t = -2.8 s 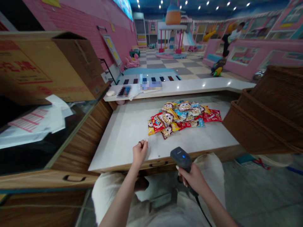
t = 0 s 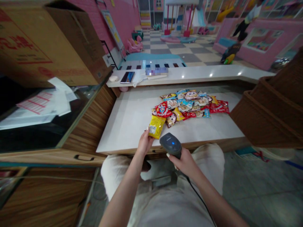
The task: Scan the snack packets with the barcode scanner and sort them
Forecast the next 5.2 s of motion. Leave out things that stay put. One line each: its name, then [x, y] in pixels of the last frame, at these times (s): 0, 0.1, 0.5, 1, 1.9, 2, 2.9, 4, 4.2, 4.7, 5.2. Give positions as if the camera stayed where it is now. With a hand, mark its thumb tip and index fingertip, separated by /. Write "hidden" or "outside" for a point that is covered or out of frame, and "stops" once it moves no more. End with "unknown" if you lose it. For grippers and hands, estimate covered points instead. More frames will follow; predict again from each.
handheld barcode scanner: [171, 146] [170, 145] [171, 145] [178, 145] [181, 144] [180, 144] [175, 145] [177, 144] [179, 144] [177, 143] [176, 144]
yellow snack packet: [157, 127] [157, 127] [157, 127] [121, 111] [120, 117] stops
red snack packet: [162, 110] [162, 110] [162, 110] [162, 110] [159, 109] [158, 111] [153, 127] [113, 116] stops
yellow snack packet: [155, 112] [155, 112] [155, 112] [155, 112] [155, 112] [155, 112] [155, 112] [155, 112] [159, 113] [154, 123] [153, 125]
left hand: [150, 126]/[152, 127] [150, 126]/[152, 126] [150, 127]/[152, 127] [124, 116]/[120, 111] [161, 113]/[160, 107] unknown
right hand: [168, 155]/[172, 159] [167, 154]/[170, 158] [167, 154]/[170, 158] [172, 153]/[177, 158] [175, 152]/[180, 157] [175, 152]/[179, 157] [170, 154]/[174, 159] [172, 152]/[176, 157] [175, 152]/[178, 157] [172, 151]/[176, 157] [171, 152]/[175, 157]

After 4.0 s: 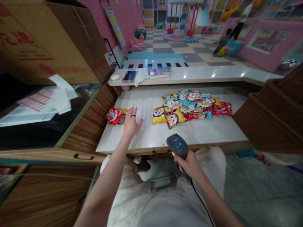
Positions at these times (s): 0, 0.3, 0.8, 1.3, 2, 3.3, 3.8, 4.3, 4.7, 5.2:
handheld barcode scanner: [178, 146] [181, 146] [179, 145] [177, 146] [178, 147] [185, 147] [179, 146] [173, 144] stops
yellow snack packet: [159, 115] [161, 114] [156, 125] [155, 128] [147, 124] [103, 123] stops
yellow snack packet: [175, 118] [175, 118] [175, 118] [175, 118] [175, 118] [175, 117] [157, 121] stops
left hand: [142, 119]/[136, 108] [162, 122]/[162, 112] [147, 121]/[151, 120] [154, 127]/[153, 124] [141, 123]/[142, 121] [175, 125]/[173, 116] [153, 122]/[154, 122] stops
right hand: [173, 154]/[177, 159] [176, 154]/[179, 160] [174, 153]/[177, 159] [172, 155]/[176, 160] [172, 155]/[177, 160] [179, 154]/[183, 160] [174, 154]/[177, 159] [169, 153]/[172, 158] stops

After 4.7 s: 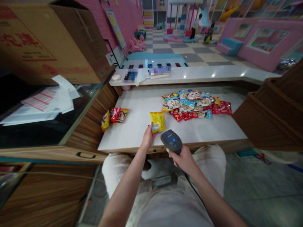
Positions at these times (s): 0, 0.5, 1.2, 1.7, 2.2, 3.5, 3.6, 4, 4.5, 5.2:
handheld barcode scanner: [172, 142] [173, 142] [176, 143] [183, 142] [185, 141] [177, 143] [178, 143] [178, 142] [180, 142] [182, 141]
yellow snack packet: [158, 122] [157, 121] [116, 110] [113, 113] stops
blue snack packet: [173, 103] [173, 103] [173, 103] [173, 103] [170, 102] [159, 124] [154, 121] [127, 103] [135, 106] [135, 106]
left hand: [155, 124]/[156, 123] [155, 123]/[156, 123] [121, 115]/[110, 108] [171, 113]/[170, 102] [170, 108]/[169, 101] [154, 123]/[154, 121] [150, 122]/[150, 119] [125, 105]/[125, 100] [153, 111]/[151, 100] [156, 113]/[157, 113]
right hand: [168, 150]/[171, 155] [169, 151]/[172, 156] [171, 151]/[175, 156] [177, 149]/[181, 155] [179, 149]/[183, 155] [172, 150]/[175, 156] [172, 150]/[176, 156] [172, 150]/[176, 155] [175, 149]/[179, 155] [176, 148]/[180, 154]

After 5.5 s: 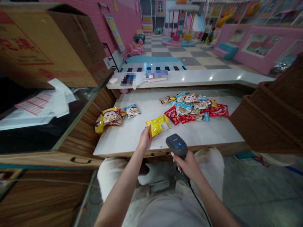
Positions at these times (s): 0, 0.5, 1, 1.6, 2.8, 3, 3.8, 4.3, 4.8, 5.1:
handheld barcode scanner: [177, 146] [178, 146] [179, 146] [182, 145] [178, 147] [176, 147] [174, 147] [177, 146] [181, 146] [186, 146]
yellow snack packet: [158, 125] [158, 126] [141, 116] [128, 122] stops
yellow snack packet: [167, 100] [167, 100] [167, 100] [167, 100] [159, 124] [160, 125] [161, 125] [140, 107] [130, 110] [130, 110]
left hand: [150, 123]/[153, 123] [151, 123]/[153, 126] [140, 120]/[140, 116] [152, 115]/[152, 105] [151, 124]/[153, 124] [156, 128]/[154, 125] [160, 132]/[157, 124] [139, 117]/[139, 111] [153, 117]/[152, 108] [181, 124]/[179, 113]
right hand: [172, 155]/[176, 160] [172, 154]/[177, 161] [172, 154]/[176, 161] [176, 152]/[179, 158] [173, 155]/[176, 160] [171, 155]/[175, 160] [169, 154]/[173, 160] [171, 153]/[176, 160] [175, 153]/[179, 159] [180, 153]/[183, 158]

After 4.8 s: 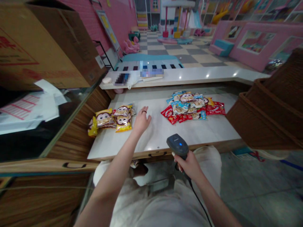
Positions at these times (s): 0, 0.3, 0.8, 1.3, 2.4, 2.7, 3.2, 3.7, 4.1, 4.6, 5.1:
red snack packet: [169, 115] [168, 112] [159, 119] [155, 127] [135, 115] [114, 110] stops
yellow snack packet: hidden hidden [179, 103] [179, 103] [179, 103] [179, 103] [179, 103] [179, 101] [157, 122] [158, 127] [158, 127]
left hand: [150, 117]/[149, 108] [178, 123]/[176, 112] [157, 123]/[158, 118] [152, 127]/[151, 126] [133, 117]/[135, 116] [127, 110]/[122, 107] [173, 113]/[171, 103] [180, 108]/[178, 101] [151, 120]/[153, 120] [150, 125]/[153, 125] [150, 126]/[153, 127]
right hand: [172, 154]/[177, 160] [177, 154]/[181, 159] [174, 155]/[178, 159] [168, 155]/[172, 160] [168, 154]/[172, 160] [168, 155]/[172, 160] [174, 153]/[178, 158] [178, 153]/[182, 158] [172, 154]/[176, 160] [167, 154]/[171, 159] [168, 154]/[171, 160]

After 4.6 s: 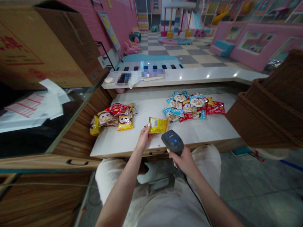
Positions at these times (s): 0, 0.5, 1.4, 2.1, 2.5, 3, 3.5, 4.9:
handheld barcode scanner: [173, 143] [173, 142] [173, 143] [184, 143] [184, 143] [177, 144] stops
yellow snack packet: [159, 125] [159, 125] [111, 109] [116, 109] stops
blue snack packet: [173, 113] [173, 113] [173, 113] [173, 113] [175, 107] [156, 124] [156, 125] [116, 111]
left hand: [151, 124]/[153, 124] [151, 124]/[154, 125] [127, 116]/[116, 107] [180, 117]/[180, 106] [177, 115]/[180, 109] [151, 121]/[152, 122] [152, 125]/[151, 124] [146, 116]/[141, 105]
right hand: [168, 151]/[171, 156] [168, 152]/[171, 157] [167, 151]/[172, 157] [179, 151]/[182, 156] [179, 151]/[182, 157] [172, 152]/[176, 158] stops

